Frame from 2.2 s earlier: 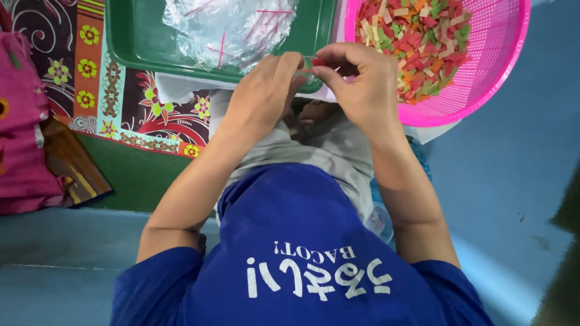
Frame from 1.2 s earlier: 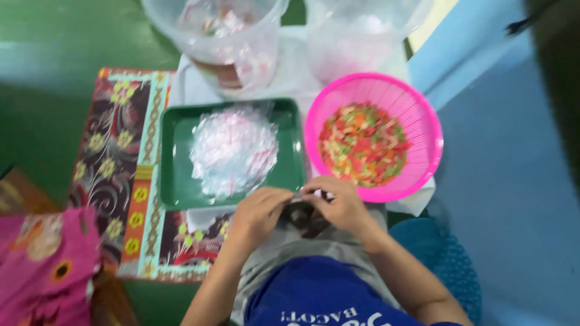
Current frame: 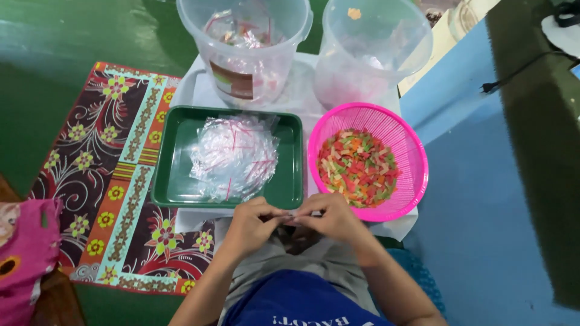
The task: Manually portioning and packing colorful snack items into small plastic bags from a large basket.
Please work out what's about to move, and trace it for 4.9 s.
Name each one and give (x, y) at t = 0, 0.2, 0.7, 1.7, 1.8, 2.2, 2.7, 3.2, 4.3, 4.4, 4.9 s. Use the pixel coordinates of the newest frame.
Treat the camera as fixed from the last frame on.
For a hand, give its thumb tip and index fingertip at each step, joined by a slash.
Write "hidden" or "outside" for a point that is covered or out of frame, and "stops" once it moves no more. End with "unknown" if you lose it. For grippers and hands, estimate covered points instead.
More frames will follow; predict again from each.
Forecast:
small clear zip bag: (290, 220) (326, 169) (308, 79) hidden hidden hidden hidden hidden hidden hidden hidden
small clear zip bag: hidden hidden hidden (203, 151) (203, 153) (294, 240) (306, 247) (304, 243) (298, 251) (297, 252) (295, 228)
left hand: (285, 217)/(284, 212) (284, 222)/(277, 198) (268, 234)/(268, 221) (209, 147)/(201, 146) (216, 144)/(207, 144) (290, 238)/(288, 236) (300, 252)/(305, 235) (289, 252)/(291, 249) (275, 271)/(289, 260) (284, 263)/(286, 260) (285, 235)/(286, 229)
right hand: (300, 219)/(300, 215) (352, 167)/(349, 172) (299, 89)/(306, 60) (288, 273)/(281, 266) (290, 272)/(282, 262) (302, 248)/(302, 232) (311, 247)/(312, 246) (299, 246)/(306, 238) (307, 253)/(310, 252) (308, 251)/(307, 247) (337, 188)/(335, 163)

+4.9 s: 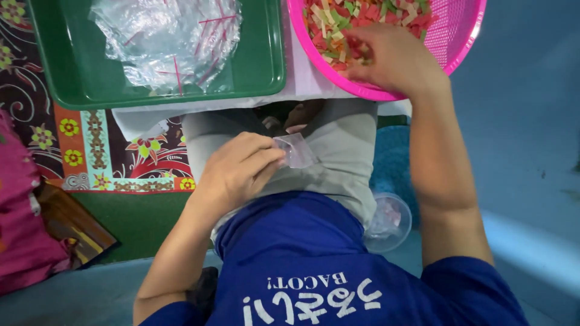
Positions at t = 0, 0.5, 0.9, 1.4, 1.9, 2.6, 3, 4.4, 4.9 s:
small clear zip bag: (294, 150) (283, 138) (245, 80) (257, 74) (259, 81) (260, 91) (279, 139) hidden hidden
orange snack piece: hidden hidden hidden (280, 58) (246, 61) hidden hidden hidden hidden
left hand: (281, 160)/(281, 154) (267, 147)/(267, 142) (236, 94)/(234, 89) (250, 86)/(247, 67) (254, 90)/(244, 69) (254, 97)/(248, 96) (262, 128)/(268, 118) (262, 167)/(264, 150) (184, 106)/(180, 96)
right hand: (355, 74)/(354, 31) (367, 49)/(361, 34) (370, 43)/(365, 35) (292, 63)/(286, 52) (255, 63)/(248, 57) (268, 108)/(264, 76) (277, 126)/(279, 119) outside (284, 171)/(276, 162)

